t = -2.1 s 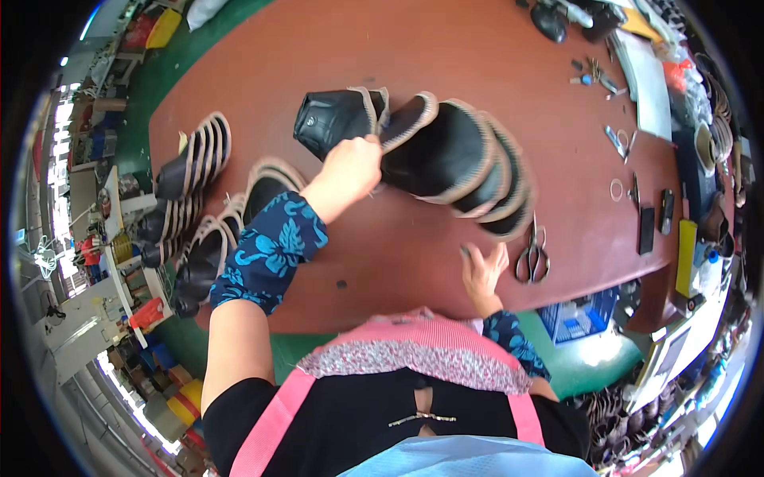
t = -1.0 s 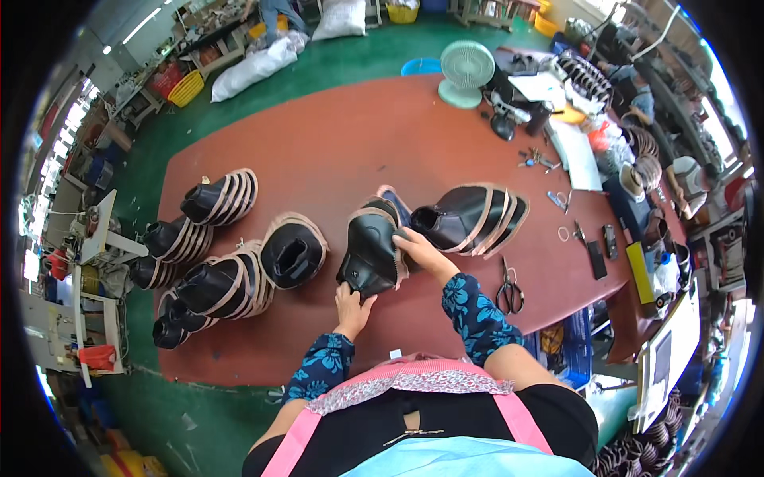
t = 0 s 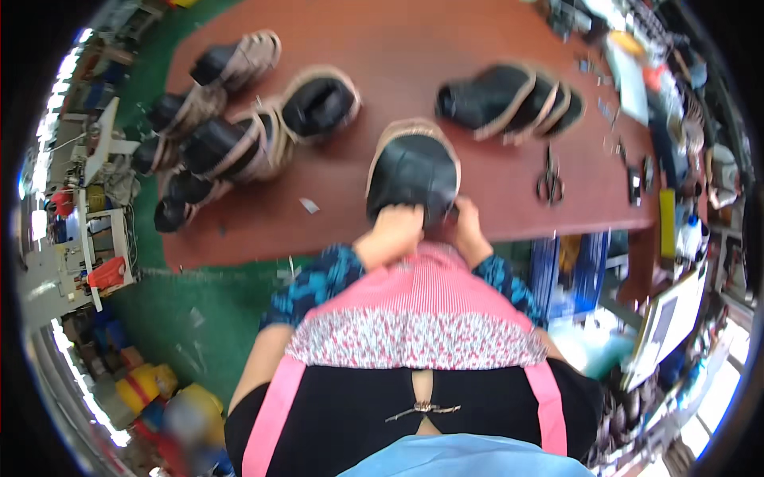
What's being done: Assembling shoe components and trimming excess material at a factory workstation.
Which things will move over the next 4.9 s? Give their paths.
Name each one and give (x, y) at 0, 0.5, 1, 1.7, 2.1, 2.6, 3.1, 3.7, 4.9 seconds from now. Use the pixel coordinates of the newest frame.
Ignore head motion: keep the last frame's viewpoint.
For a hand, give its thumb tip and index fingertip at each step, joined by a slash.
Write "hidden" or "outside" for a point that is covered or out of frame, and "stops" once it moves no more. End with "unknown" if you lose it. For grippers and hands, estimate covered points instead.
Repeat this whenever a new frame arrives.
small grey rubber block: (454, 212) (468, 207) (490, 194) (472, 201) (472, 192) (467, 197) (466, 195) (445, 183) (456, 193)
black leather shoe upper: (413, 174) (424, 183) (422, 170) (349, 94) (330, 101) hidden hidden hidden hidden
black leather shoe upper: (417, 135) (426, 136) (426, 136) (426, 136) (423, 176) (318, 112) (306, 111) stops
black leather shoe upper: hidden hidden hidden hidden (420, 125) (420, 125) (419, 168) (411, 182) (427, 209)
left hand: (419, 234)/(414, 219) (435, 239)/(426, 220) (433, 225)/(416, 216) (339, 110)/(329, 99) (417, 210)/(415, 199) (324, 93)/(318, 79) (426, 223)/(425, 205) (416, 201)/(423, 203) (389, 210)/(388, 196)
right hand: (458, 198)/(446, 198) (464, 202)/(460, 208) (484, 187)/(481, 197) (467, 192)/(462, 200) (466, 186)/(460, 195) (463, 187)/(459, 195) (464, 185)/(459, 193) (444, 171)/(438, 178) (456, 180)/(447, 184)

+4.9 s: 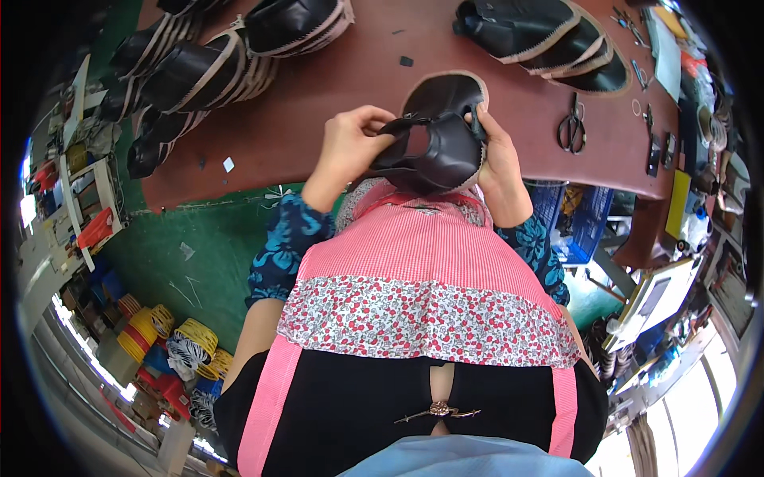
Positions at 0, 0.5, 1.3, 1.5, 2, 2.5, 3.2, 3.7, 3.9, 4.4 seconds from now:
small grey rubber block: (476, 122) (484, 107) (566, 63) (574, 39) (536, 60) (519, 63) (518, 48) (552, 76) stops
black-handled scissors: (572, 126) (572, 126) (572, 126) (572, 126) (572, 126) (572, 126) (572, 126) (568, 123) (566, 128) (525, 110)
black leather shoe upper: (439, 137) outside (287, 1) stops
black leather shoe upper: (513, 26) (513, 26) (528, 10) (538, 1) (488, 46) (490, 42) (492, 40) (505, 36) stops
black leather shoe upper: (571, 48) (571, 48) (578, 28) (583, 4) hidden hidden hidden hidden hidden hidden
black leather shoe upper: (594, 62) (594, 62) (588, 42) (588, 15) hidden hidden hidden hidden hidden hidden
black leather shoe upper: (609, 78) (609, 78) (605, 51) (606, 23) hidden hidden hidden hidden hidden hidden
left hand: (394, 136)/(393, 119) (223, 2)/outside (495, 47)/(500, 22) (526, 47)/(522, 32) (510, 118)/(490, 107) (513, 100)/(496, 99) (518, 99)/(499, 95) (524, 106)/(506, 87) stops
right hand: (480, 108)/(469, 111) (497, 92)/(478, 96) (568, 57)/(558, 58) (575, 30)/(565, 32) (532, 59)/(532, 62) (517, 62)/(520, 66) (517, 49)/(520, 54) (570, 121)/(587, 126) (568, 129)/(582, 132) (533, 123)/(548, 108)

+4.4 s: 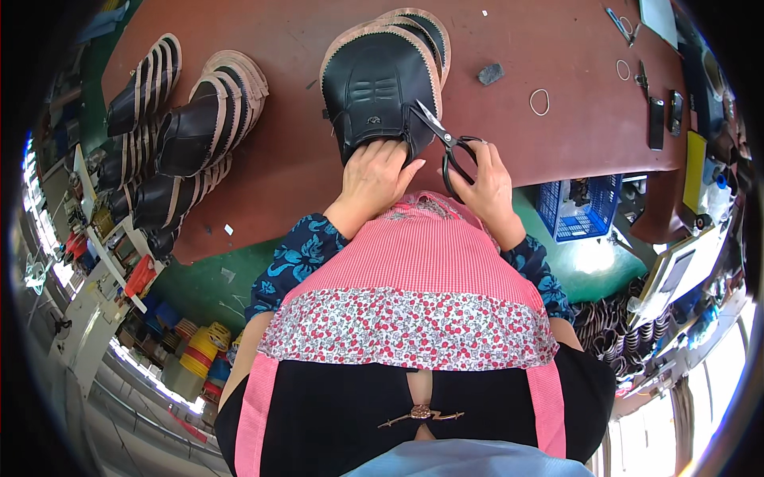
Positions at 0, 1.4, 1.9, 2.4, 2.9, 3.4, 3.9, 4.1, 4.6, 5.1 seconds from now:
black-handled scissors: (450, 143) (492, 136) (528, 137) (528, 137) (528, 137) (528, 137) (529, 136) (529, 136) (529, 130) (531, 140)
black leather shoe upper: (377, 92) (377, 96) (286, 152) (284, 167) (284, 167) hidden hidden hidden hidden hidden
black leather shoe upper: hidden hidden (390, 92) (380, 91) (280, 188) (208, 197) stops
black leather shoe upper: hidden hidden hidden hidden (385, 82) (384, 83) (383, 86) (371, 85) (371, 85) (338, 127)
left hand: (421, 164)/(406, 149) (419, 167)/(404, 152) (324, 208)/(313, 194) (378, 181)/(352, 162) (311, 233)/(300, 230) (383, 156)/(369, 135) (330, 111)/(327, 113) (305, 115)/(317, 118) (344, 218)/(344, 208) (333, 221)/(333, 207)
right hand: (451, 169)/(468, 143) (485, 146)/(497, 140) (479, 117)/(479, 109) (442, 93)/(438, 94) (444, 87)/(439, 83) (438, 93)/(437, 90) (535, 139)/(553, 139) (533, 141)/(553, 139) (521, 131)/(534, 123) (451, 100)/(454, 95)

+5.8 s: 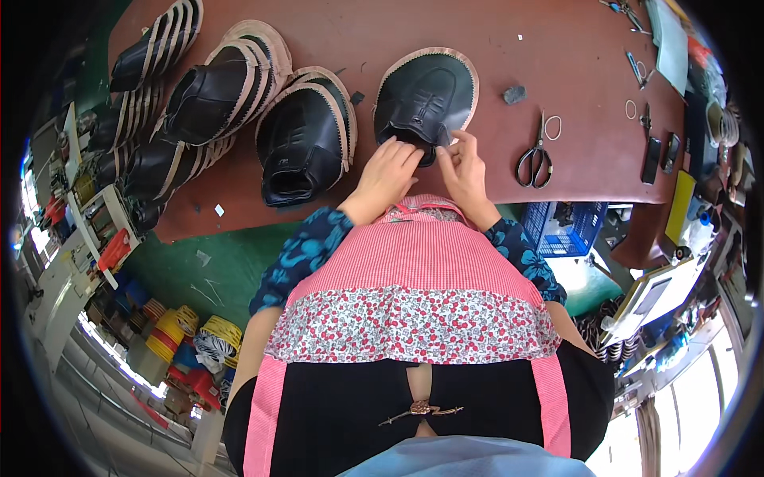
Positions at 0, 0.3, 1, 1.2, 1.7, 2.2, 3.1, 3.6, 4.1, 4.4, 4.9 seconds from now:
black leather shoe upper: (425, 101) (438, 103) (296, 147) (320, 148) (153, 128) (182, 119) (252, 204) (251, 196) stops
stack of black shoe uppers: (263, 57) (263, 57) (263, 57) (263, 57) (253, 66) (242, 75) (385, 149) (397, 129) stops
stack of black shoe uppers: (167, 163) (167, 163) (167, 163) (167, 163) (167, 163) (167, 163) (167, 163) (163, 156) (186, 142) (183, 143) (174, 151)
left hand: (415, 171)/(423, 153) (410, 185)/(422, 172) (334, 217)/(319, 211) (350, 219)/(338, 215) (124, 140)/(149, 131) (140, 155)/(161, 115) (244, 180)/(240, 177) (164, 213)/(153, 201) (155, 200)/(155, 195) (149, 195)/(154, 187) (125, 192)/(140, 172)
right hand: (441, 150)/(453, 133) (487, 135)/(483, 134) (353, 125)/(349, 141) (372, 133)/(350, 136) (212, 58)/(208, 70) (286, 51)/(275, 56) (351, 161)/(368, 141) (217, 133)/(233, 132) (219, 99)/(224, 105) (218, 96)/(213, 111) (198, 86)/(199, 91)

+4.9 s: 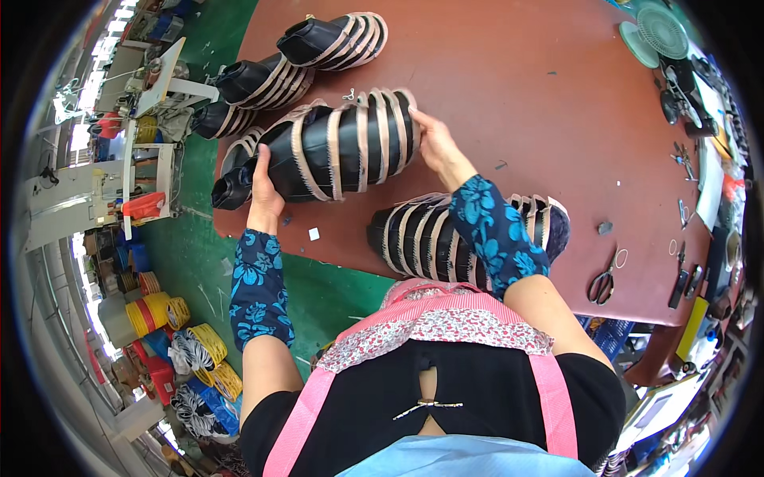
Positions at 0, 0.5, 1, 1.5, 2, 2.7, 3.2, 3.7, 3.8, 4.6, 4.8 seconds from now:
black leather shoe upper: (380, 235) (380, 235) (380, 235) (380, 235) (352, 236) (336, 221) stops
stack of black shoe uppers: (543, 227) (543, 227) (543, 227) (543, 227) (458, 243) (418, 224) stops
stack of black shoe uppers: (340, 145) (432, 143) (600, 183) (578, 266) (535, 249) (518, 232) stops
stack of black shoe uppers: (277, 151) (277, 151) (277, 151) (277, 151) (277, 151) (277, 154) (170, 185) (221, 77) (220, 74) (227, 110) (248, 105)
stack of black shoe uppers: (263, 83) (263, 83) (263, 83) (263, 83) (263, 83) (263, 83) (263, 83) (260, 92) (259, 91) (301, 120) (351, 111)
left hand: (262, 145)/(285, 139) (349, 148)/(354, 156) (532, 142)/(539, 139) (539, 256)/(551, 229) (353, 213)/(339, 208) (289, 197)/(292, 192) (187, 224)/(184, 229) (214, 78)/(220, 60) (215, 73)/(226, 59) (207, 76)/(221, 81) (247, 67)/(264, 81)
right hand: (412, 106)/(399, 110) (421, 158)/(444, 136) (631, 228)/(638, 199) (593, 287)/(599, 259) (541, 262)/(544, 246) (324, 194)/(335, 191) (200, 198)/(207, 182) (265, 123)/(273, 122) (283, 126)/(288, 132) (336, 101)/(336, 98) (337, 78)/(347, 66)

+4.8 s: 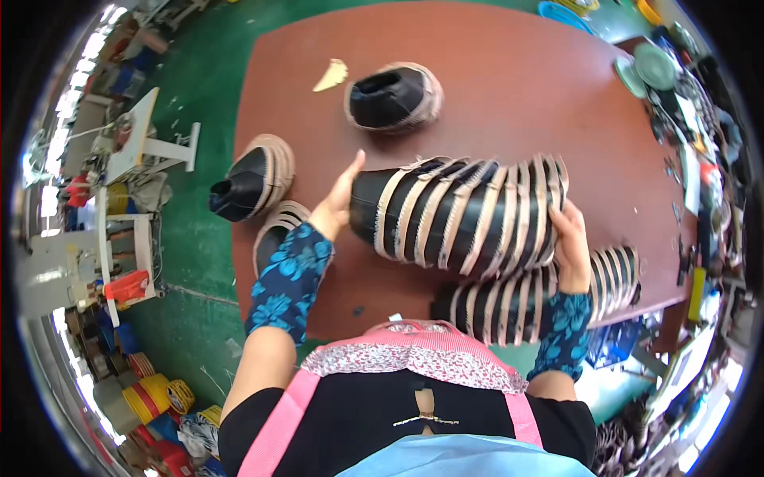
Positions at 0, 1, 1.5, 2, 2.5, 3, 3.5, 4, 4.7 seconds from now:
stack of black shoe uppers: (400, 212) (425, 212) stops
stack of black shoe uppers: (393, 98) (368, 97) (553, 118) (572, 206) (578, 199) (583, 210) stops
stack of black shoe uppers: (253, 179) (253, 179) (253, 179) (253, 179) (265, 183) (268, 182) (422, 213) (673, 225) (628, 215)
left hand: (364, 153)/(394, 176) (355, 154)/(345, 138) (465, 65)/(490, 92) (574, 179)/(566, 156) (260, 210)/(231, 199) (304, 217)/(290, 208) (391, 312)/(408, 214) (667, 204)/(649, 191) (534, 259)/(531, 235)
right hand: (550, 207)/(540, 188) (415, 87)/(400, 95) (588, 131)/(596, 112) (605, 203)/(605, 188) (596, 200)/(619, 195) (389, 288)/(387, 276) (472, 253)/(489, 188) (682, 237)/(686, 229) (636, 207)/(640, 198)

